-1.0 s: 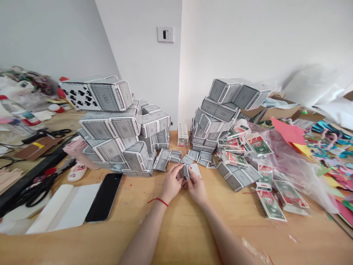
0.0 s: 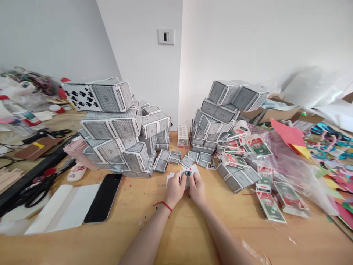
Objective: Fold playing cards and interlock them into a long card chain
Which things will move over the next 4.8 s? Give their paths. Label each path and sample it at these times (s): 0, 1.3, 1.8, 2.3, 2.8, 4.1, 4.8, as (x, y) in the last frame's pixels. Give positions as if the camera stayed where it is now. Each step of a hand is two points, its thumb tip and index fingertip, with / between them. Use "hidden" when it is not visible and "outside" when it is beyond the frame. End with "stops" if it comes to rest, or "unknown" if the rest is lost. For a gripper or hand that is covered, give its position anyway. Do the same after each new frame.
folded grey-backed card link: (186, 175) (173, 165) (173, 167) (174, 167) (173, 168) (174, 172) (175, 173)
red diamonds playing card: (194, 169) (186, 176) (188, 174) (190, 168) (190, 167) (188, 177) (187, 176)
left hand: (185, 176)/(184, 182) (171, 167)/(170, 175) (170, 166)/(169, 173) (171, 166)/(169, 173) (171, 166)/(169, 174) (174, 169)/(176, 170) (172, 167)/(174, 163)
right hand: (190, 175)/(190, 183) (187, 180)/(190, 172) (195, 173)/(194, 174) (201, 169)/(200, 169) (196, 172)/(198, 165) (195, 177)/(195, 175) (191, 177)/(190, 179)

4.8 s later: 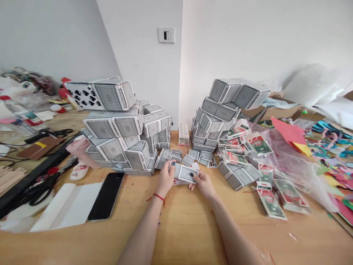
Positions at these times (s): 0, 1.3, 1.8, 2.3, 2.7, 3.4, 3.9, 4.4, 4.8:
red diamonds playing card: (188, 174) (189, 176) (186, 172) (182, 168) (182, 167) (181, 166) (180, 166) (183, 168) (184, 170)
folded grey-backed card link: (188, 160) (188, 160) (188, 160) (193, 168) (194, 167) (193, 167) (192, 167) (194, 168) (194, 169)
left hand: (174, 165)/(175, 162) (181, 170)/(183, 166) (176, 167)/(179, 164) (171, 164)/(173, 161) (170, 164)/(171, 160) (169, 164)/(170, 160) (169, 164)/(170, 160) (171, 164)/(173, 162) (172, 165)/(174, 163)
right hand: (192, 175)/(192, 177) (190, 175)/(189, 178) (195, 165)/(192, 162) (194, 163)/(194, 163) (198, 166)/(197, 168) (198, 166)/(197, 167) (196, 166)/(197, 167) (196, 168)/(197, 163) (194, 169)/(196, 163)

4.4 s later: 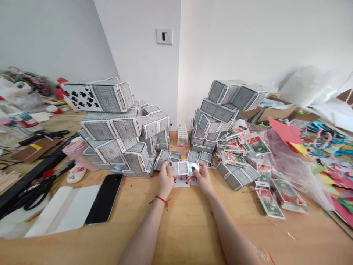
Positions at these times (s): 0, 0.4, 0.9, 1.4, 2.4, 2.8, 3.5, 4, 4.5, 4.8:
folded grey-backed card link: (173, 169) (174, 170) (174, 170) (177, 172) (178, 173) (178, 171) (179, 171) (178, 173) (175, 171) (176, 167)
folded grey-backed card link: (194, 169) (193, 170) (193, 171) (191, 172) (190, 174) (190, 171) (192, 171) (190, 172) (182, 161) (183, 157)
left hand: (170, 165)/(172, 163) (171, 166)/(173, 164) (172, 166)/(174, 165) (175, 168)/(177, 167) (179, 170)/(179, 168) (181, 173)/(179, 166) (180, 176)/(179, 162) (181, 175)/(177, 164) (178, 170)/(176, 168) (177, 170)/(173, 159)
right hand: (195, 169)/(196, 164) (193, 170)/(195, 164) (192, 171)/(194, 167) (190, 173)/(190, 168) (189, 173)/(190, 170) (189, 172)/(193, 165) (193, 171)/(194, 161) (190, 173)/(191, 166) (193, 172)/(194, 169) (185, 182)/(190, 174)

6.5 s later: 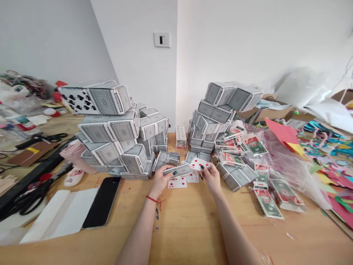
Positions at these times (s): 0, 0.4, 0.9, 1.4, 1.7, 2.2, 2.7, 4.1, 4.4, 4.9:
folded grey-backed card link: (184, 169) (184, 169) (183, 171) (182, 173) (184, 174) (183, 173) (183, 173) (183, 176) stops
red diamonds playing card: (199, 164) (198, 165) (195, 170) (194, 171) (194, 174) (194, 174) (193, 173) (192, 176) stops
right hand: (203, 167)/(203, 168) (202, 167)/(202, 169) (198, 171)/(201, 173) (200, 172)/(202, 175) (200, 172)/(202, 175) (198, 172)/(200, 174) (198, 173)/(198, 173) (194, 175)/(195, 177) (193, 176)/(194, 177) (190, 177)/(192, 178)

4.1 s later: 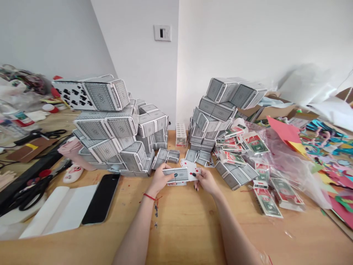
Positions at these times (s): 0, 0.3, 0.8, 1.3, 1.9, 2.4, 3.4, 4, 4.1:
left hand: (177, 176)/(171, 172) (178, 175)/(171, 171) (178, 176)/(172, 172) (178, 177)/(173, 173) (180, 177)/(175, 173) (179, 173)/(173, 170) (180, 174)/(175, 171) (184, 177)/(177, 172) (186, 177)/(179, 173)
right hand: (194, 174)/(195, 175) (192, 174)/(194, 176) (190, 175)/(191, 176) (190, 175)/(191, 176) (190, 173)/(191, 174) (198, 167)/(194, 170) (191, 172)/(185, 173) (192, 172)/(190, 180) (195, 171)/(194, 181)

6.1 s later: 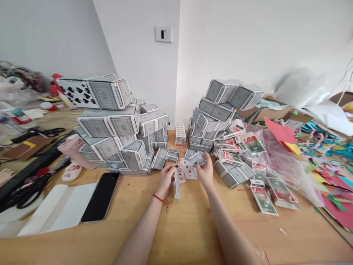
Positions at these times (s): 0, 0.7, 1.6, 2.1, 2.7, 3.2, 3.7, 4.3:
folded grey-backed card link: (177, 191) (179, 189) (180, 190) (179, 191) (180, 191) (181, 192) (182, 192) (184, 194)
folded grey-backed card link: (176, 177) (177, 176) (178, 177) (178, 179) (179, 179) (180, 180) (181, 180) (184, 181)
folded grey-backed card link: (197, 160) (189, 168) stops
left hand: (178, 168)/(178, 169) (175, 166)/(177, 168) (178, 168)/(180, 168) (179, 168)/(180, 165) (179, 168)/(181, 164) (180, 169)/(182, 165) (181, 170)/(183, 166) (185, 172)/(187, 166)
right hand: (197, 163)/(205, 153) (189, 170)/(190, 165) (187, 171)/(188, 168) (188, 169)/(186, 168) stops

